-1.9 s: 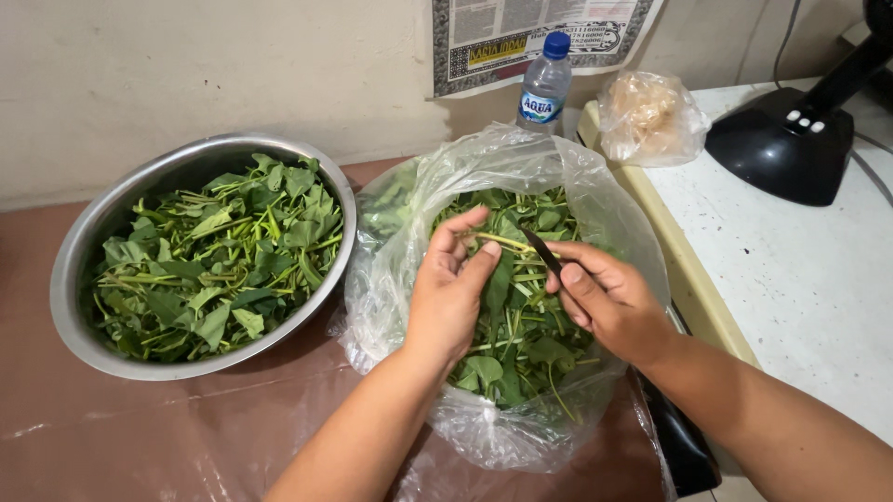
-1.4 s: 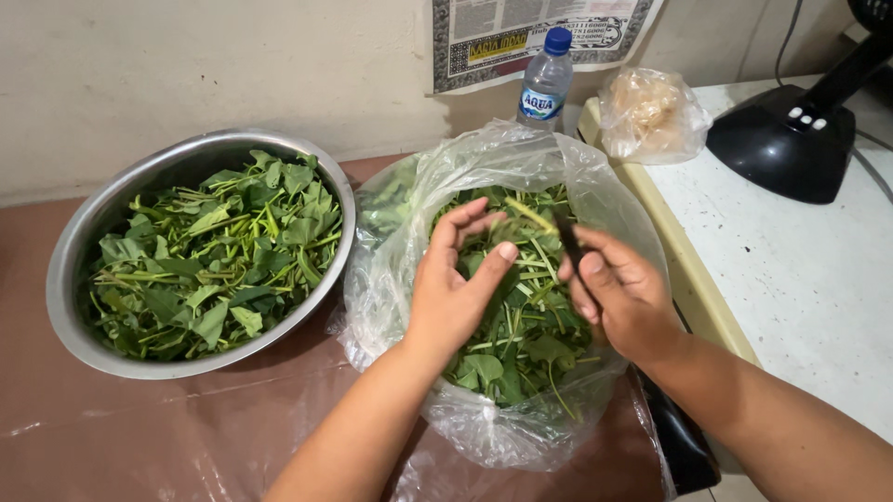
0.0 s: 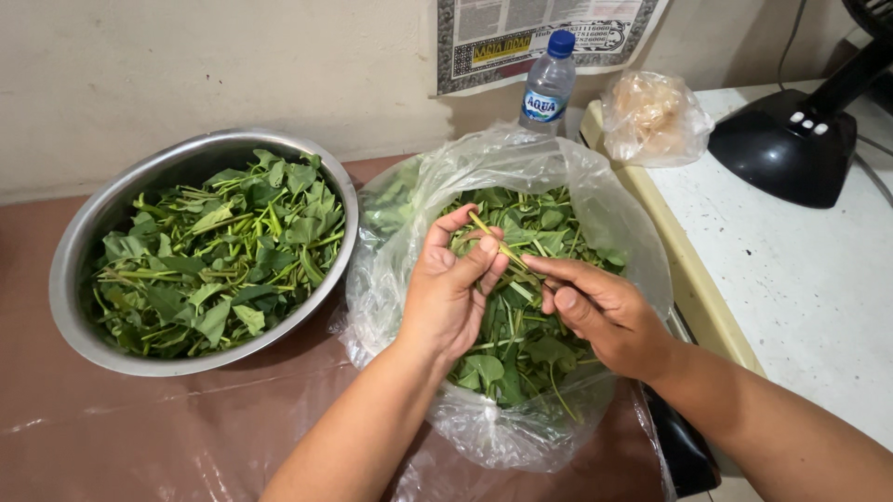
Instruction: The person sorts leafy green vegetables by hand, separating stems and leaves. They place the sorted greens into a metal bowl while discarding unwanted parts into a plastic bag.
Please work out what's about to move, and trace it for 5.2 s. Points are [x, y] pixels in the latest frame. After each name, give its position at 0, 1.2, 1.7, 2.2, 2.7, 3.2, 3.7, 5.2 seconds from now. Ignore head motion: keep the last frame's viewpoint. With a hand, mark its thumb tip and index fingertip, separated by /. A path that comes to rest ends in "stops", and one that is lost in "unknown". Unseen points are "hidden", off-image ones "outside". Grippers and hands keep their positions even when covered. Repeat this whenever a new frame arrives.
small dark-bladed knife: [547, 276] [552, 284] [553, 281] [560, 276] [550, 260] [553, 281] [537, 284] [591, 209]
single yellow-green stem: [500, 244] [524, 262] [526, 264] [551, 274] [566, 256] hidden hidden hidden
left hand: [485, 242]/[469, 213] [509, 260]/[496, 234] [511, 263]/[494, 236] [524, 272]/[515, 251] [512, 268]/[514, 244] [408, 215]/[472, 190] [405, 209]/[498, 191] [557, 247]/[530, 176]
right hand: [562, 298]/[533, 262] [558, 296]/[532, 262] [554, 290]/[534, 263] [556, 290]/[536, 254] [566, 272]/[546, 247] [555, 288]/[533, 235] [543, 295]/[517, 257] [601, 217]/[590, 186]

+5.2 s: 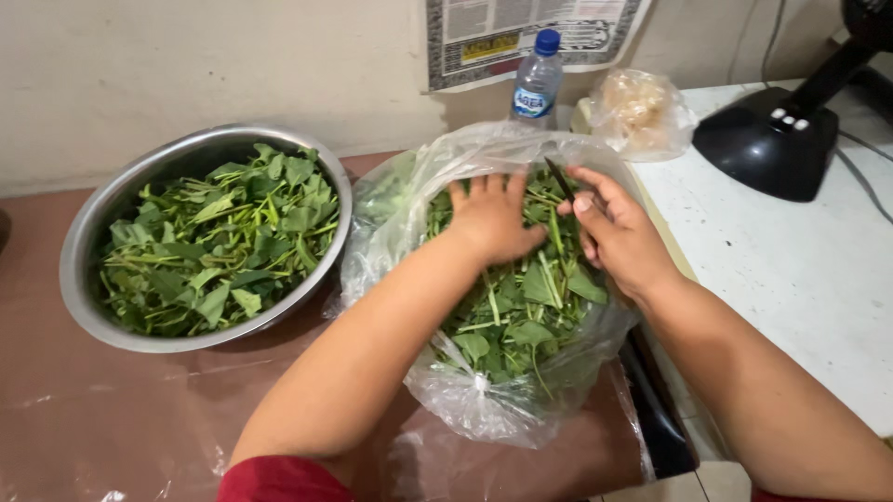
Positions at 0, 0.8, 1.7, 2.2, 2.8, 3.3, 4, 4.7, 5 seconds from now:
small dark-bladed knife: [571, 195] [527, 214] [526, 230] [525, 234] stops
left hand: [542, 233]/[516, 167] [391, 179]/[395, 171] [258, 229]/[223, 205] [265, 225]/[242, 220] [273, 220]/[251, 217] [295, 208]/[261, 205] [288, 234]/[271, 225] [296, 226]/[269, 218] [288, 227]/[263, 214]
right hand: [580, 202]/[570, 173] [542, 225]/[525, 212] [541, 242]/[524, 229] [538, 246]/[523, 232] stops

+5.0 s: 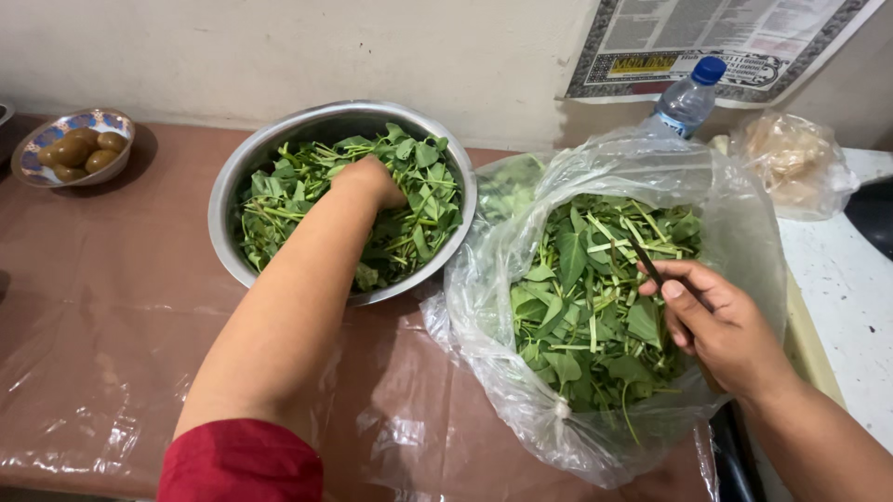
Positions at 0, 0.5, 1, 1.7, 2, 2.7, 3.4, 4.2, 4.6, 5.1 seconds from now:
small dark-bladed knife: [654, 273] [655, 275] [657, 275] [657, 276] [657, 277] [657, 276] [651, 279] [705, 286] [684, 283] [692, 295]
bunch of green stems: hidden hidden hidden hidden hidden hidden [384, 131] [630, 248] [617, 257] [628, 265]
left hand: [399, 204]/[377, 186] [384, 203]/[371, 199] [412, 198]/[396, 204] [414, 194]/[392, 190] [410, 201]/[387, 195] [381, 208]/[367, 198] [399, 148]/[397, 127] [652, 248]/[646, 233] [640, 258]/[635, 243] [664, 271]/[658, 252]
right hand: [673, 290]/[652, 269] [674, 289]/[654, 269] [675, 290]/[655, 270] [675, 292]/[655, 272] [675, 291]/[655, 271] [673, 291]/[653, 270] [668, 294]/[647, 273] [660, 312]/[678, 261] [650, 310]/[663, 260] [657, 317]/[658, 286]

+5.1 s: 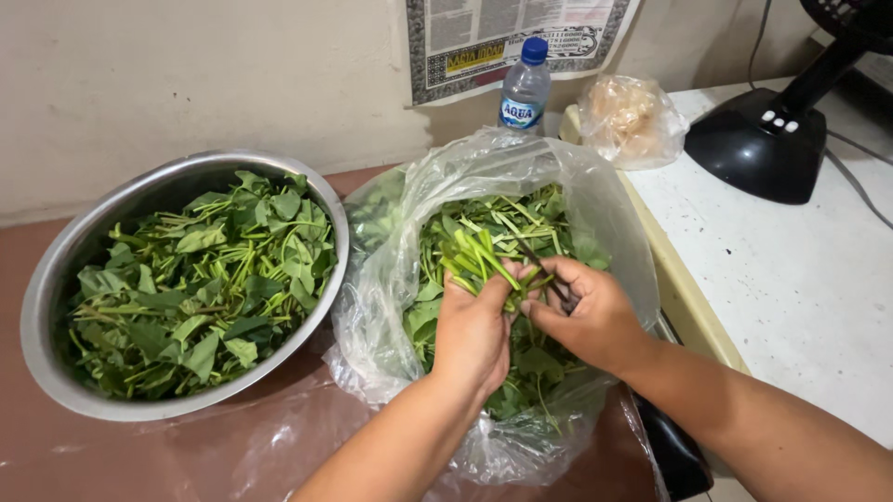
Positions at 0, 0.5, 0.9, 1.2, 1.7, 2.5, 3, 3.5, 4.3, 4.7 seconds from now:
small dark-bladed knife: [550, 280] [570, 265] [566, 276] [586, 262] [577, 265] [557, 280] [543, 283] stops
bunch of green stems: [486, 269] [516, 280] [510, 280] [496, 286] [516, 285] [466, 264] [456, 259] [465, 263] [477, 274] [478, 274]
left hand: [514, 268]/[505, 252] [539, 297]/[518, 247] [529, 270]/[525, 259] [516, 265]/[502, 264] [549, 280]/[539, 263] [489, 251]/[478, 234] [476, 244]/[461, 215] [490, 254]/[477, 221] [506, 264]/[500, 242] [508, 264]/[500, 245]
right hand: [527, 310]/[520, 280] [550, 298]/[544, 274] [545, 302]/[537, 277] [570, 278]/[556, 260] [560, 278]/[543, 239] [578, 284]/[534, 245] [551, 302]/[520, 261] [550, 299]/[522, 266] [547, 286]/[523, 253] [548, 286]/[524, 255]

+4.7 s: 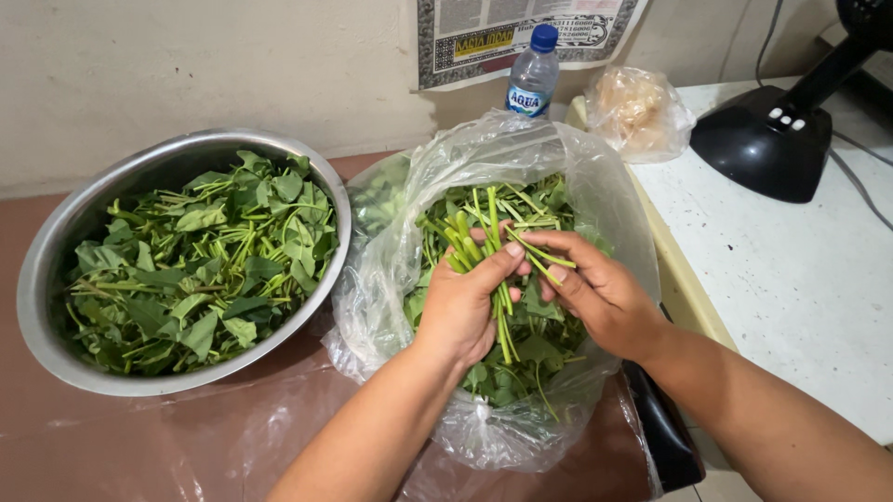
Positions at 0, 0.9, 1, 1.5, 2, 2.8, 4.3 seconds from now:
small dark-bladed knife: [550, 265] [557, 245] [557, 246] [556, 259] [573, 259] [559, 256] [546, 261]
left hand: [513, 250]/[505, 231] [514, 250]/[513, 238] [511, 249]/[512, 235] [537, 270]/[527, 246] [522, 263]/[512, 245] [525, 263]/[518, 239] [499, 247]/[485, 214]
right hand: [553, 273]/[529, 241] [566, 253]/[550, 228] [565, 254]/[548, 229] [570, 254]/[542, 239] [580, 247]/[544, 237] [573, 254]/[541, 242] [551, 278]/[525, 248]

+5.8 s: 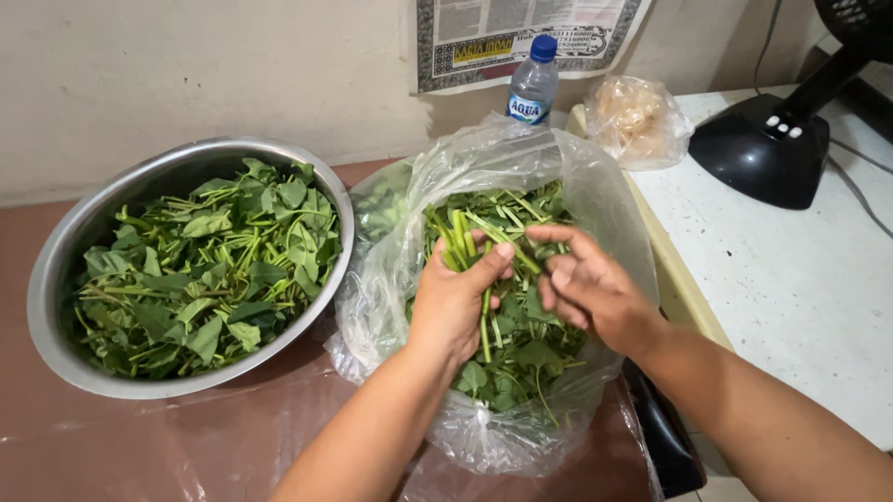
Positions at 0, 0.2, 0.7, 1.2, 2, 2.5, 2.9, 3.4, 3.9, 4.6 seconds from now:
small dark-bladed knife: [547, 272] [544, 261] [554, 289] [563, 274] [607, 266] [564, 272] [549, 271] stops
bunch of green stems: [467, 257] [470, 255] [482, 263] [483, 264] [502, 270] [439, 245] [431, 241] [428, 241] [448, 250] [470, 259]
left hand: [506, 250]/[486, 236] [494, 239]/[493, 241] [505, 251]/[496, 242] [500, 247]/[491, 242] [527, 260]/[534, 253] [478, 231]/[472, 221] [467, 227]/[454, 212] [465, 225]/[449, 212] [487, 239]/[474, 229] [502, 250]/[498, 240]
right hand: [557, 274]/[532, 238] [556, 265]/[532, 244] [522, 328]/[536, 281] [539, 297]/[534, 262] [565, 268]/[565, 262] [572, 280]/[538, 238] [558, 283]/[525, 246] [554, 285]/[523, 250] [553, 286]/[525, 255] [551, 282]/[531, 254]

